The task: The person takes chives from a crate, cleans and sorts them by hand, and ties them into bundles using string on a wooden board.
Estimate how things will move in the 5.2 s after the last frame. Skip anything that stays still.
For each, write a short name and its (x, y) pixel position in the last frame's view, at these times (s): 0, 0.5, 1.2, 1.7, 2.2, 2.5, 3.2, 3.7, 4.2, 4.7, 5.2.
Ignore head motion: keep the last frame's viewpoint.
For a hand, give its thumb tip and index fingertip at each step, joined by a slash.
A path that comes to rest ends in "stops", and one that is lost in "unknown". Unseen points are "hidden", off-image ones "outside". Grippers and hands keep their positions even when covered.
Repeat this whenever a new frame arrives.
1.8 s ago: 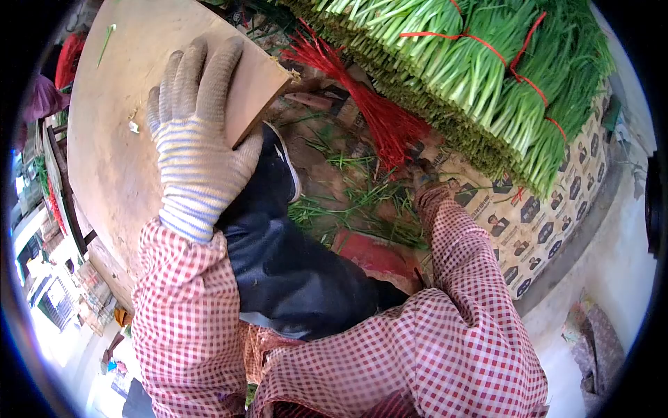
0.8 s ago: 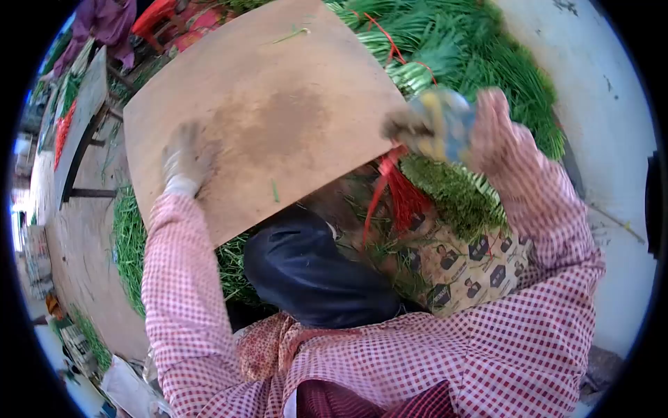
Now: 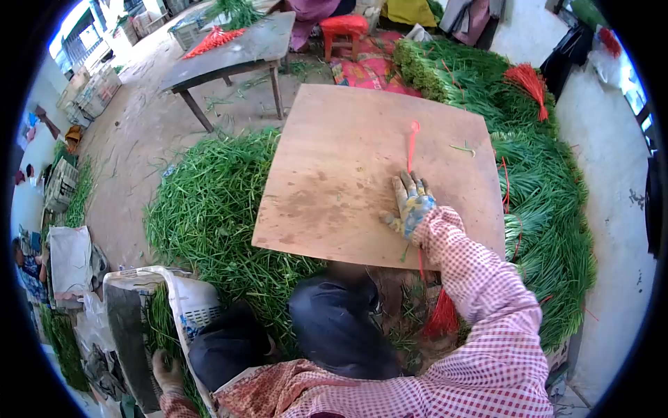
red string: (410, 167) (407, 185) stops
white plastic crate: (157, 329) (168, 365) (155, 353) (155, 332) (161, 340) (172, 341) stops
bunch of chives: hidden hidden hidden (168, 312) (162, 308) (163, 310) (151, 318) (152, 321) (143, 327) (179, 217) (153, 248)
left hand: (172, 362)/(159, 350) (221, 406)/(202, 400) (171, 344)/(152, 334) (182, 324)/(165, 313) (173, 323)/(161, 318) (174, 323)/(163, 319) (170, 328)/(143, 320) (176, 326)/(161, 318) (178, 321)/(166, 305) (176, 333)/(165, 316) (162, 352)/(181, 322)
right hand: (388, 214)/(400, 177) (223, 284)/(216, 255) (171, 311)/(171, 303) (166, 311)/(160, 304) (168, 310)/(166, 302) (155, 284)/(161, 282) (139, 289)/(142, 296) (143, 332)/(137, 312) (144, 335)/(135, 327) (152, 124)/(155, 108) (137, 208)/(131, 178)

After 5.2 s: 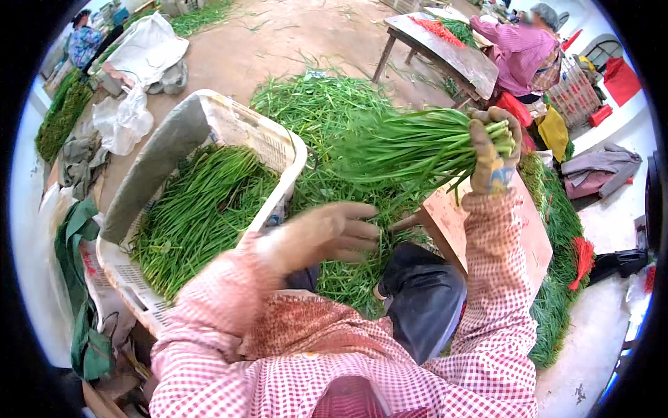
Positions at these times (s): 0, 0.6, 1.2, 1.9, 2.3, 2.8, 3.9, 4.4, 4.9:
bunch of chives: (428, 146) (376, 226) (527, 149) (400, 223) (388, 226) (351, 204) (350, 176) (327, 226) (358, 259)
handful of loose chive leaves: hidden hidden hidden hidden (443, 216) (480, 231) (415, 261) (432, 279) (398, 238)
left hand: (355, 227)/(366, 212) (360, 201)/(392, 191) (518, 224)/(524, 183) (404, 198)/(405, 174) (396, 206)/(394, 189) (353, 157)/(364, 168) (305, 137)/(320, 137) (263, 189)/(271, 181) (339, 232)/(344, 217)
right hand: (472, 124)/(491, 111) (442, 291)/(457, 219) (533, 176)/(541, 140) (435, 276)/(434, 213) (429, 243)/(430, 215) (467, 241)/(451, 249) (419, 257)/(404, 244) (425, 280)/(414, 279) (400, 289)/(377, 250)

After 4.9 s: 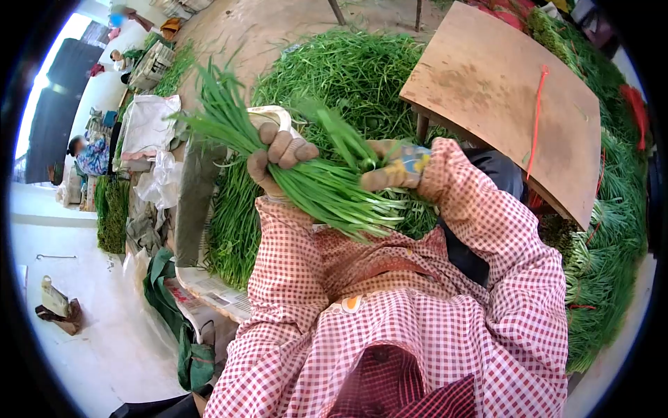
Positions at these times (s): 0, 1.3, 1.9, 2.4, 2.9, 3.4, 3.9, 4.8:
bunch of chives: (297, 172) (308, 162) (255, 157) (231, 135) (298, 124) (273, 174) (264, 179) (293, 65)
handful of loose chive leaves: (344, 138) (384, 125) (362, 112) (366, 114) (352, 149) (409, 136) hidden hidden
left hand: (258, 158)/(263, 145) (270, 124)/(276, 128) (215, 131)/(226, 131) (193, 121)/(206, 117) (237, 124)/(254, 112) (215, 160)/(222, 159) (206, 158)/(212, 147) (367, 119)/(385, 121)
right hand: (360, 186)/(344, 159) (386, 165)/(385, 158) (345, 163)/(350, 118) (379, 142)/(386, 129) (322, 145)/(319, 125) (402, 143)/(394, 137) (405, 189)/(402, 156) (400, 91)/(387, 63)

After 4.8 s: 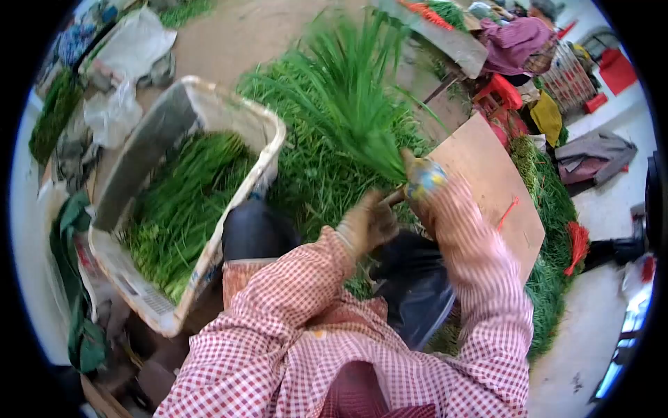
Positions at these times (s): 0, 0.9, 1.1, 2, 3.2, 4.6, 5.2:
white plastic crate: (183, 204) (183, 204) (183, 204) (183, 204) (183, 204) (188, 167) (192, 198)
bunch of chives: (355, 104) (374, 170) (406, 222) (485, 193) (482, 183) stops
bunch of chives: hidden hidden hidden hidden hidden (213, 153) (202, 144)
left hand: (377, 188)/(388, 195) (419, 235)/(439, 222) (400, 198)/(422, 196) (463, 286)/(476, 260) (347, 322)/(363, 311) (219, 166)/(212, 154) (206, 160)/(189, 150)
right hand: (413, 177)/(414, 146) (425, 203)/(433, 167) (457, 270)/(463, 243) (503, 263)/(519, 238) (339, 180)/(339, 153) (250, 155)/(248, 144) (245, 137)/(248, 138)

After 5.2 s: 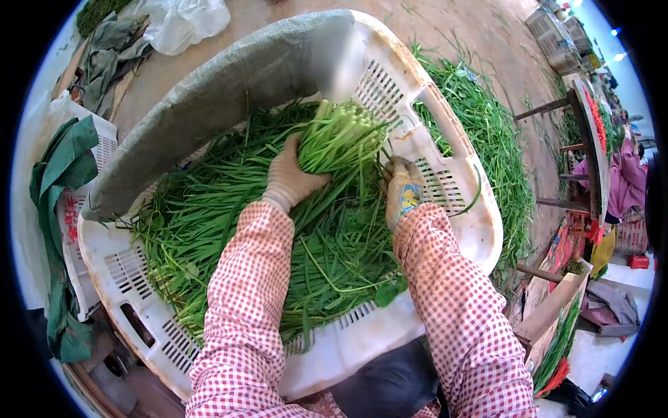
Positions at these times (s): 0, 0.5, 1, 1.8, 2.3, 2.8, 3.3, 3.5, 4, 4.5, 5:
bunch of chives: (329, 144) (338, 173) (334, 137) (302, 206) (496, 146) (557, 315) hidden outside (522, 416) (563, 386) (611, 348)
left hand: (327, 178)/(298, 137) (337, 221)/(323, 140) (361, 177)/(343, 108) (266, 281)/(225, 226) (237, 295)/(186, 254) (246, 322)/(220, 284) outside/(533, 411) outside/(548, 414) outside/(528, 394) outside/(565, 375) (565, 382)/(579, 356)
right hand: (393, 162)/(390, 159) (422, 121)/(381, 115) (390, 124)/(352, 102) (366, 157)/(373, 129) unknown

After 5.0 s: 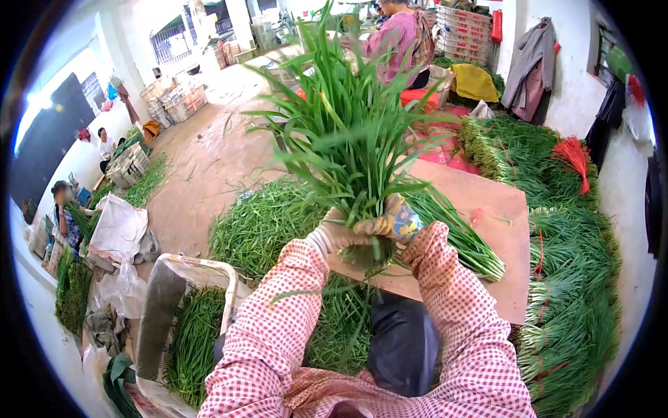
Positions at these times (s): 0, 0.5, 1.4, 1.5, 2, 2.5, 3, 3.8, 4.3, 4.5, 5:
bunch of chives: (355, 152) (291, 163) (232, 315) (236, 316) (236, 299) (234, 284) (231, 283) (214, 302) (217, 326) (221, 327) (212, 334)
left hand: (369, 234)/(372, 203) (323, 289)/(313, 235) (208, 297)/(223, 280) (201, 289)/(215, 277) (191, 273)/(202, 270) (210, 259)/(222, 258) (198, 260)/(209, 257) (168, 280)/(178, 274) (171, 302)/(180, 294) (175, 306)/(186, 299) (180, 320)/(191, 311)
right hand: (356, 227)/(359, 181) (295, 251)/(298, 222) (286, 334)/(273, 290) (298, 348)/(282, 309) (368, 308)/(368, 287) (317, 377)/(294, 329) (356, 330)/(348, 315) (343, 325)/(344, 320) (282, 342)/(271, 316) (292, 336)/(284, 318) (306, 334)/(308, 332)

